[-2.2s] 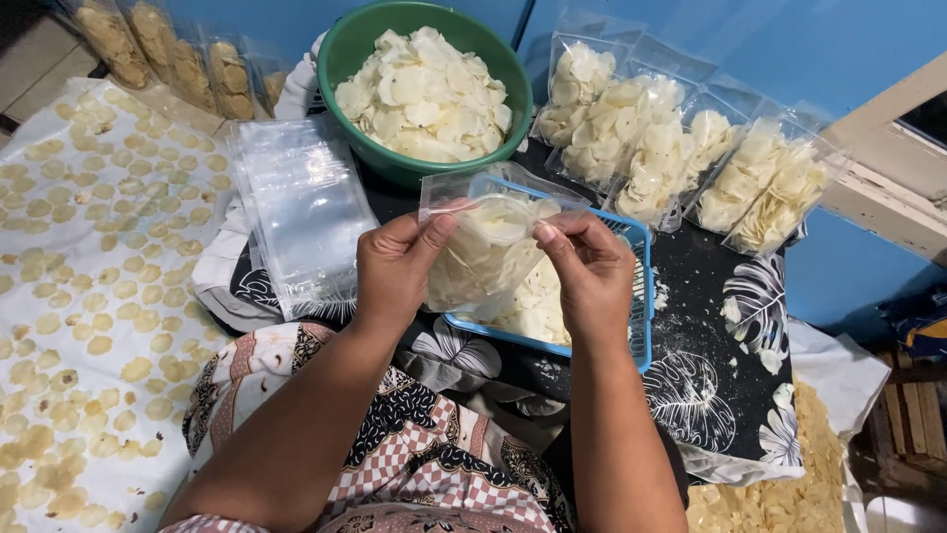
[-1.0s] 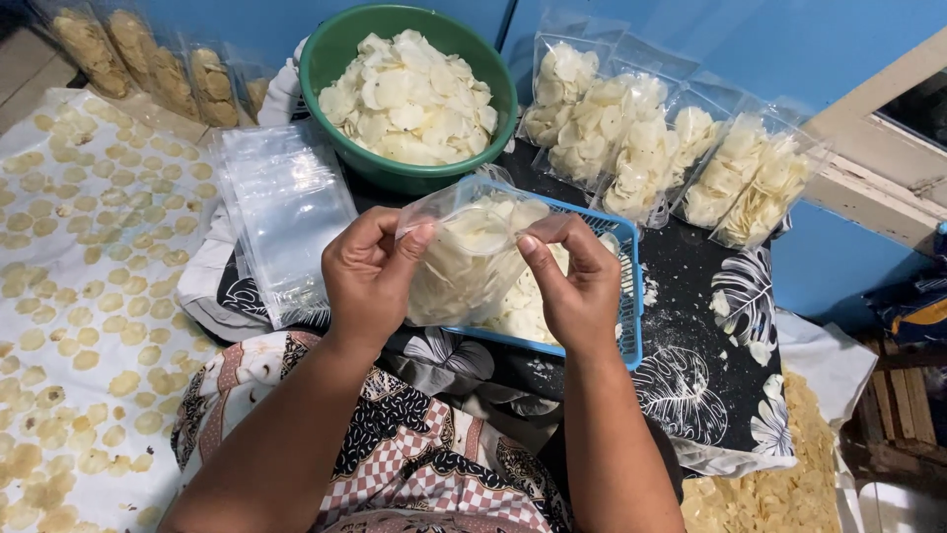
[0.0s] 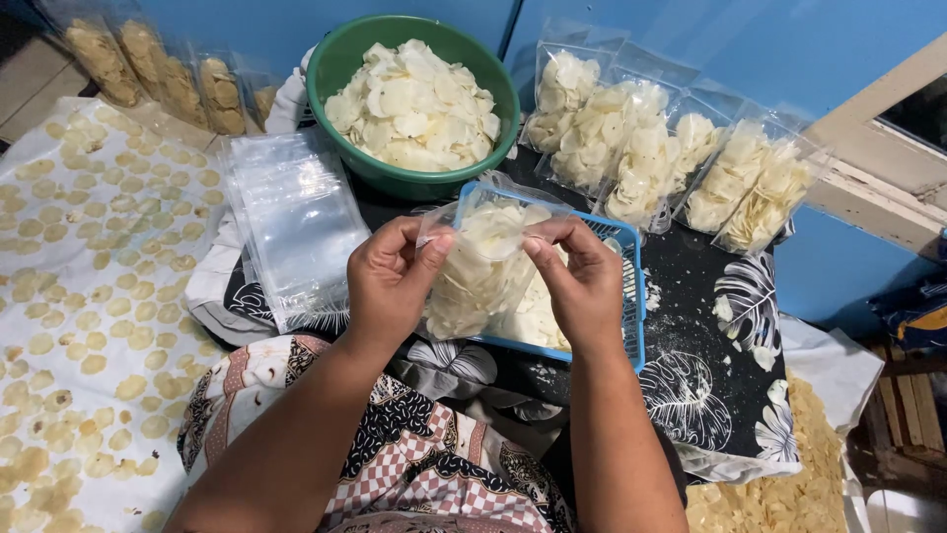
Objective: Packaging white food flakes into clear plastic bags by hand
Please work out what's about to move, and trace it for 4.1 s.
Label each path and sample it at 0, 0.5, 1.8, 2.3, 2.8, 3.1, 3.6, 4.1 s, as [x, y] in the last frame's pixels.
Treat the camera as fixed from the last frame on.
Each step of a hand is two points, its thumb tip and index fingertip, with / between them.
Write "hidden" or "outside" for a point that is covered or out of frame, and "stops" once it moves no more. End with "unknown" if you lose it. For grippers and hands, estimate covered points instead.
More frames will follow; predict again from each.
clear plastic bag filled with white flakes: [479, 264] [492, 259] [747, 190] [699, 181] stops
left hand: [454, 242]/[453, 246] [439, 236]/[440, 241] [489, 284]/[500, 257] [492, 289]/[506, 260] [490, 294]/[503, 263] stops
right hand: [522, 242]/[525, 241] [523, 240]/[528, 244] [725, 245]/[725, 238] [694, 237]/[693, 233] [695, 238]/[693, 244] [687, 244]/[683, 249] stops

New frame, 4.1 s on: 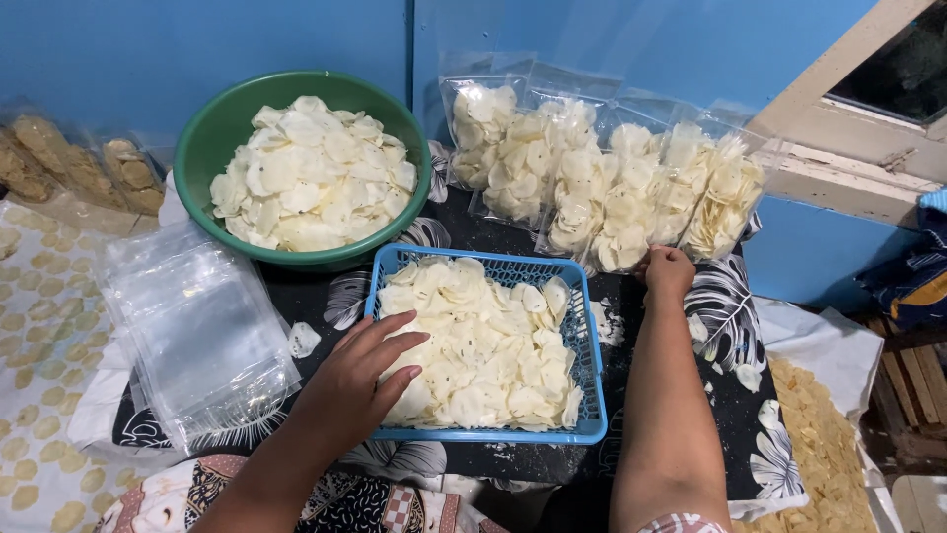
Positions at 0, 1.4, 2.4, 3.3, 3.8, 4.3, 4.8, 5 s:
clear plastic bag filled with white flakes: [629, 201] [570, 205] stops
empty clear plastic bag: [197, 329] [277, 231] [188, 267] [372, 271] [376, 288] [388, 301] [339, 305] [334, 282]
left hand: [413, 376]/[422, 339] [252, 221]/[180, 218] [128, 232]/[142, 223] [388, 370]/[369, 293] [369, 365]/[384, 302] [379, 337]/[387, 322] [402, 392]/[382, 387] [394, 363]/[377, 352]
right hand: [658, 248]/[651, 250] [580, 308]/[577, 299] [491, 298]/[481, 288] [377, 392]/[358, 320] [381, 378]/[377, 310] [392, 358]/[390, 313] [393, 355]/[370, 349] [394, 356]/[380, 349]

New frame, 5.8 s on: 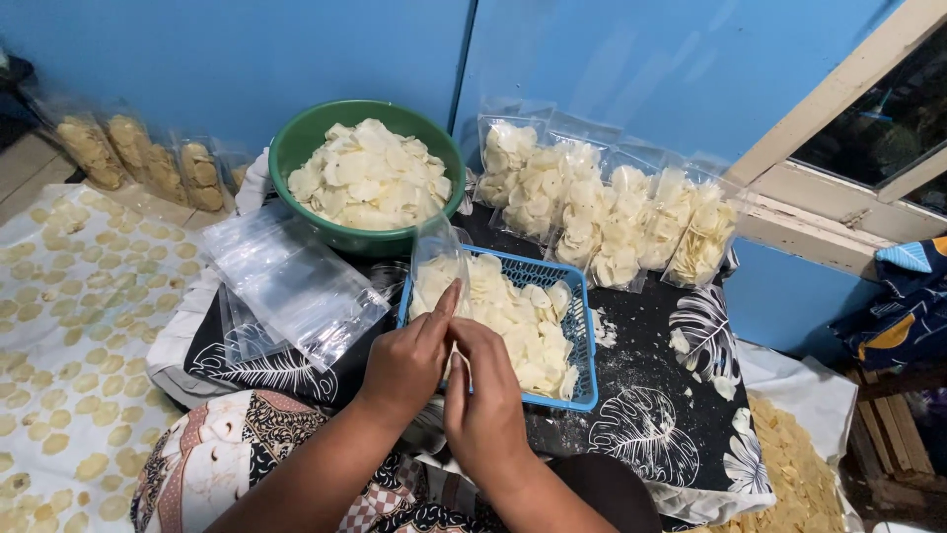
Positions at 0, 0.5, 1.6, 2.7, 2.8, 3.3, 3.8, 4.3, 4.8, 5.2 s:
empty clear plastic bag: [440, 271] [430, 259] [494, 341] [462, 392] [464, 391] [466, 383] [490, 375] [491, 376] [464, 351] [335, 279]
left hand: [441, 330]/[451, 281] [487, 371]/[507, 333] [511, 388]/[500, 322] [419, 323]/[396, 250] [422, 321]/[400, 261] [439, 323]/[425, 266] [498, 384]/[471, 297] [493, 391]/[485, 363] [485, 366]/[454, 290] [345, 274]/[315, 248]
right hand: [455, 363]/[450, 325] [490, 330]/[463, 287] [462, 332]/[495, 271] [412, 353]/[424, 289] [417, 357]/[430, 291] [425, 366]/[422, 315] [449, 345]/[460, 277] [452, 346]/[469, 279] [428, 349]/[432, 298] [440, 379]/[414, 328]

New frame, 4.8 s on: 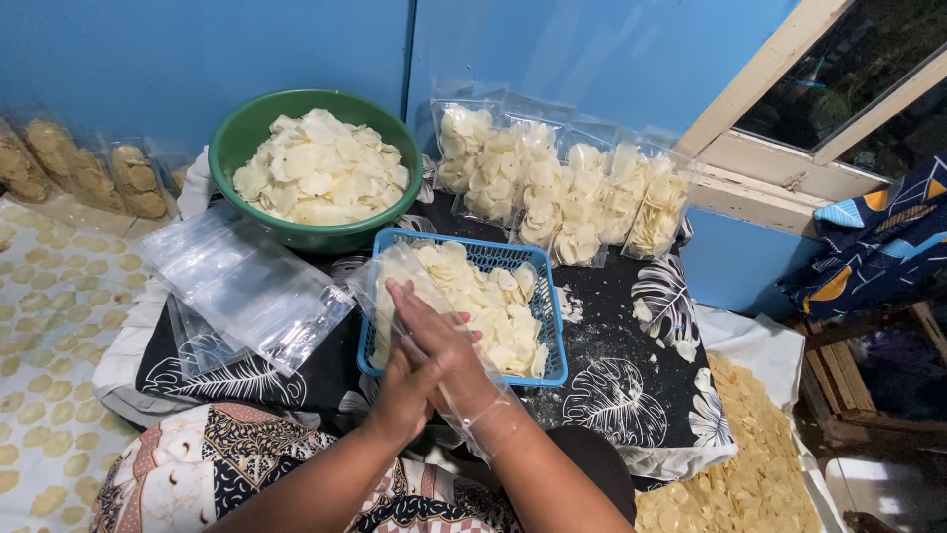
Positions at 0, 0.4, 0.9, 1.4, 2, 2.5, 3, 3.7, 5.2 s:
empty clear plastic bag: [429, 343] [283, 284] [410, 299] [400, 394] [340, 278] [382, 277] [417, 292] [338, 256] [407, 292]
left hand: [451, 356]/[414, 283] [293, 278]/[260, 254] [273, 260]/[404, 271] [399, 354]/[421, 335] [367, 303]/[324, 233] [378, 316]/[358, 252] [395, 330]/[395, 270] [361, 288]/[305, 223] [393, 328]/[383, 261]
right hand: [392, 346]/[390, 294] [405, 375]/[373, 326] [510, 288]/[509, 292] [488, 350]/[490, 343] [512, 308]/[510, 304] [495, 334]/[491, 329] [504, 280]/[516, 270] [498, 338]/[491, 327] [485, 325]/[480, 320]

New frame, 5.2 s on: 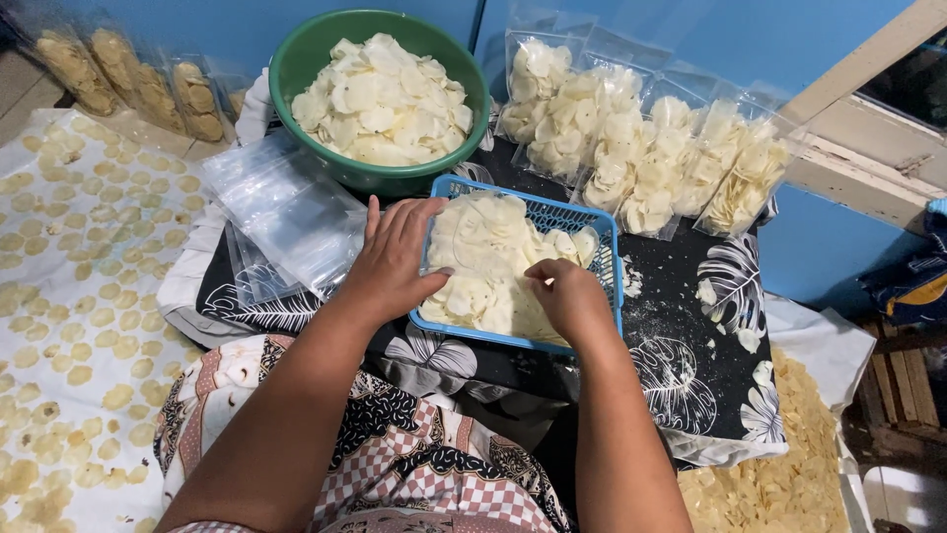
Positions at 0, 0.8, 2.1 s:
left hand: [444, 276]/[441, 204] [444, 277]/[439, 203] [435, 265]/[419, 191]
right hand: [537, 284]/[532, 278] [560, 248]/[564, 244] [540, 283]/[541, 283]

